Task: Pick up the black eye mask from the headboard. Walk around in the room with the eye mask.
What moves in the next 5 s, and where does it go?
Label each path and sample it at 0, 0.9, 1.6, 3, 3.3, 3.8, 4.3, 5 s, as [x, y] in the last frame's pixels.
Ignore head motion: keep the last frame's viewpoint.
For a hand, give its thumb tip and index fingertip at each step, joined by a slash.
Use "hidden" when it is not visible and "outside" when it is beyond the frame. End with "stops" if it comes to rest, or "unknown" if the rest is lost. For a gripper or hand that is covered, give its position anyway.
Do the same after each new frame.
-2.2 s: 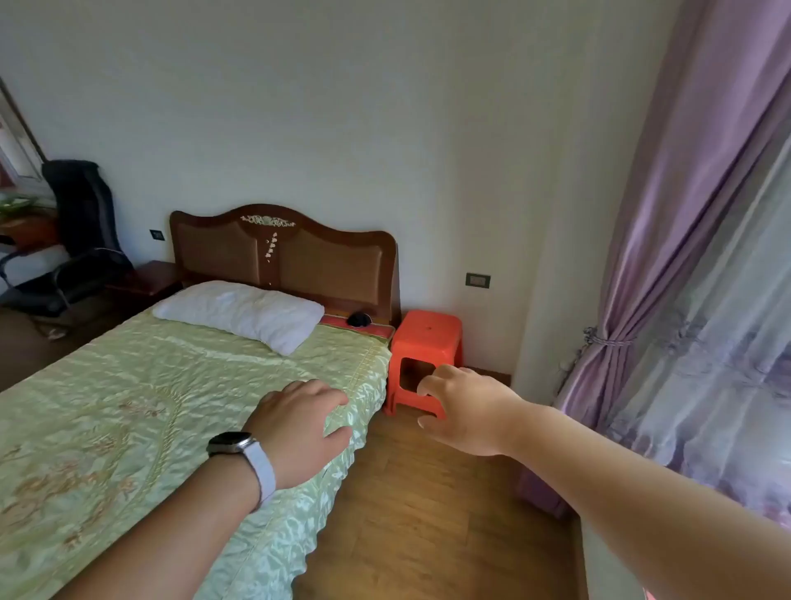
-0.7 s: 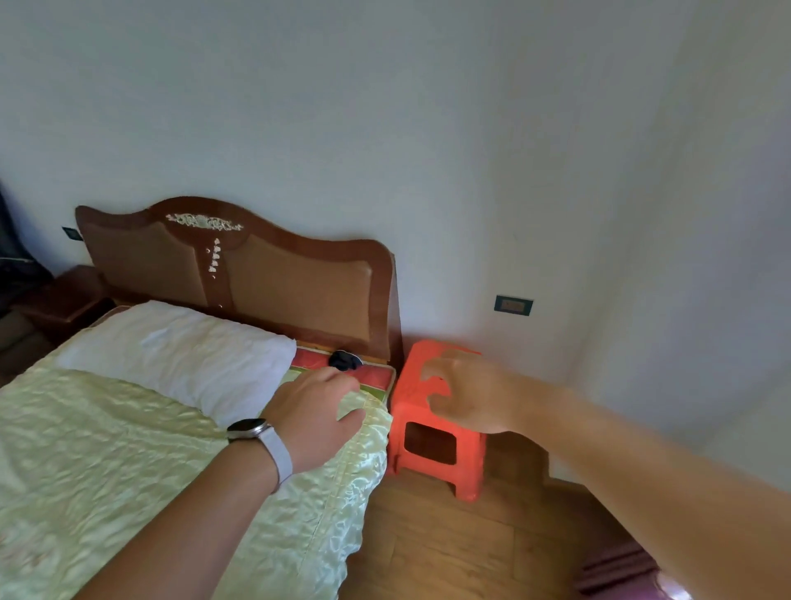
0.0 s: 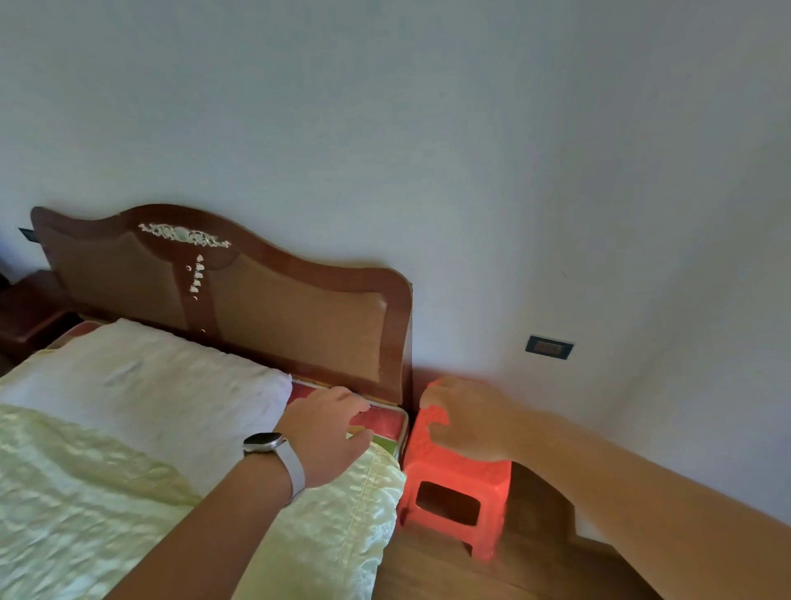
black and light blue eye mask: [348, 400] [348, 400] [348, 400] [346, 397] [334, 381] [307, 324] [275, 318] [259, 305]
left hand: [372, 424]/[371, 398] [294, 357]/[294, 348] [334, 376]/[334, 375] [338, 404]/[340, 400] [320, 389]/[321, 389] [290, 340]/[293, 336] [277, 323]/[282, 306] [253, 312]/[259, 308]
right hand: [425, 422]/[419, 409] [335, 344]/[330, 338] [351, 368]/[353, 364] [354, 391]/[353, 392] [348, 370]/[347, 372] [320, 313]/[319, 308] [295, 322]/[273, 306] [274, 304]/[251, 293]

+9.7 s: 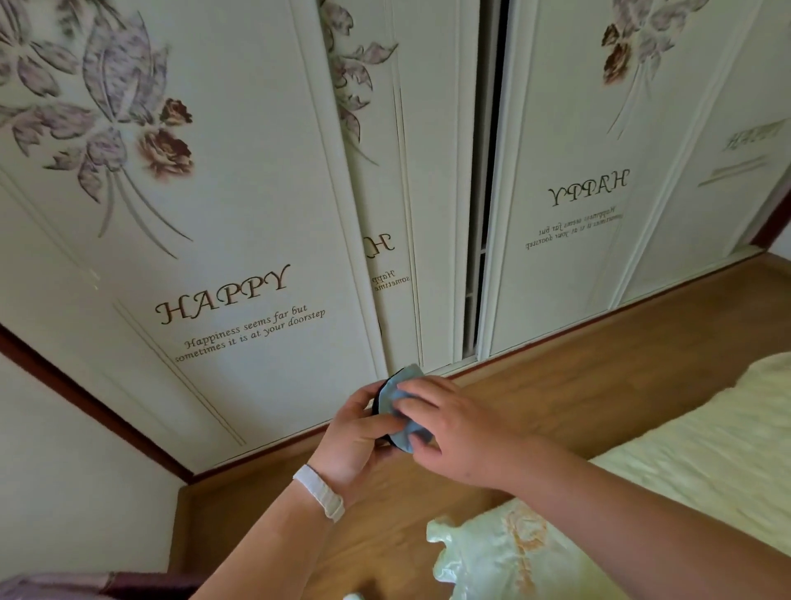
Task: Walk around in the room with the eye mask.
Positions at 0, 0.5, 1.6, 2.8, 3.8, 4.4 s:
black and light blue eye mask: [403, 408] [378, 306] [546, 233] [664, 187] outside outside
left hand: [409, 432]/[405, 389] [379, 317]/[391, 301] [545, 239]/[556, 231] [657, 188]/[676, 189] outside outside
right hand: [409, 432]/[400, 406] [377, 322]/[375, 303] [537, 240]/[541, 228] [653, 193]/[663, 185] outside outside

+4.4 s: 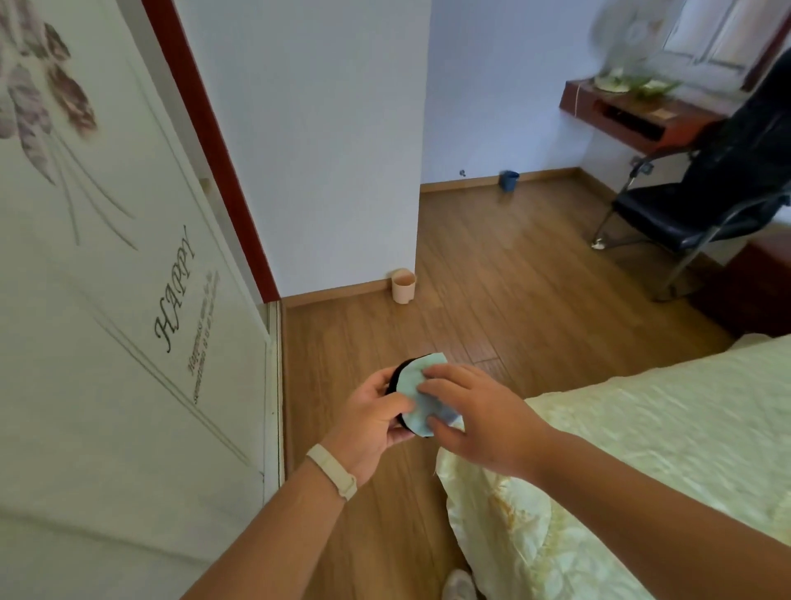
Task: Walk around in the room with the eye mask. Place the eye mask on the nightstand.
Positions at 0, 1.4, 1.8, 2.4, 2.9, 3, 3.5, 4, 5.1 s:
black and light blue eye mask: [421, 395] [443, 168] [493, 166] [611, 167] [664, 157] [671, 152] [718, 136] outside outside
left hand: [412, 406]/[418, 375] [440, 167]/[448, 164] [489, 169]/[500, 164] [605, 171]/[618, 165] [658, 159]/[673, 153] [665, 154]/[680, 148] [712, 136]/[726, 134] outside outside
right hand: [429, 421]/[419, 387] [441, 175]/[442, 164] [486, 172]/[490, 162] [602, 174]/[609, 162] [653, 165]/[663, 153] [660, 160]/[670, 148] [707, 140]/[718, 131] outside outside

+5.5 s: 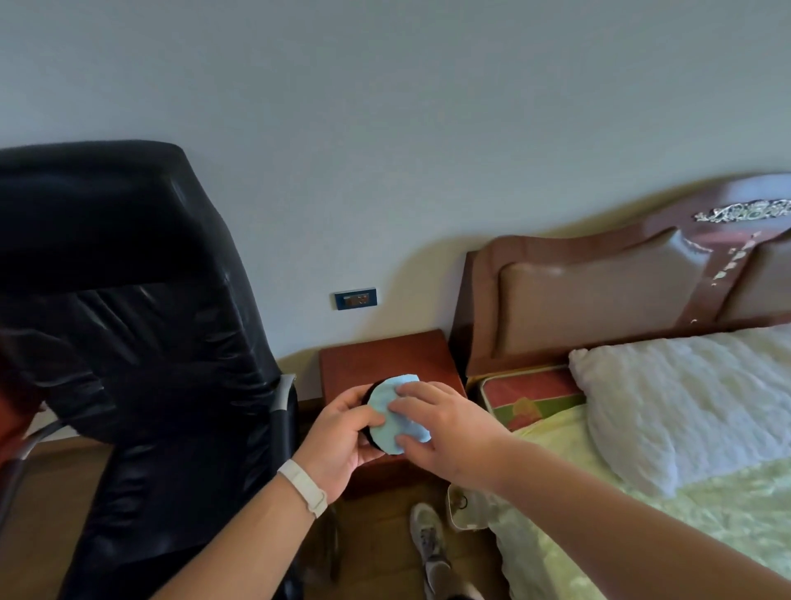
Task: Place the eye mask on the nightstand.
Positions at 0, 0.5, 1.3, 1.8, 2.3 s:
black and light blue eye mask: [395, 413] [384, 315] [395, 330] [411, 342] [408, 344]
left hand: [380, 416]/[390, 390] [376, 319]/[379, 303] [394, 334]/[396, 326] [409, 347]/[411, 340] [400, 348]/[393, 345]
right hand: [396, 436]/[384, 400] [389, 325]/[382, 310] [399, 334]/[397, 329] [410, 348]/[411, 343] [406, 351]/[405, 346]

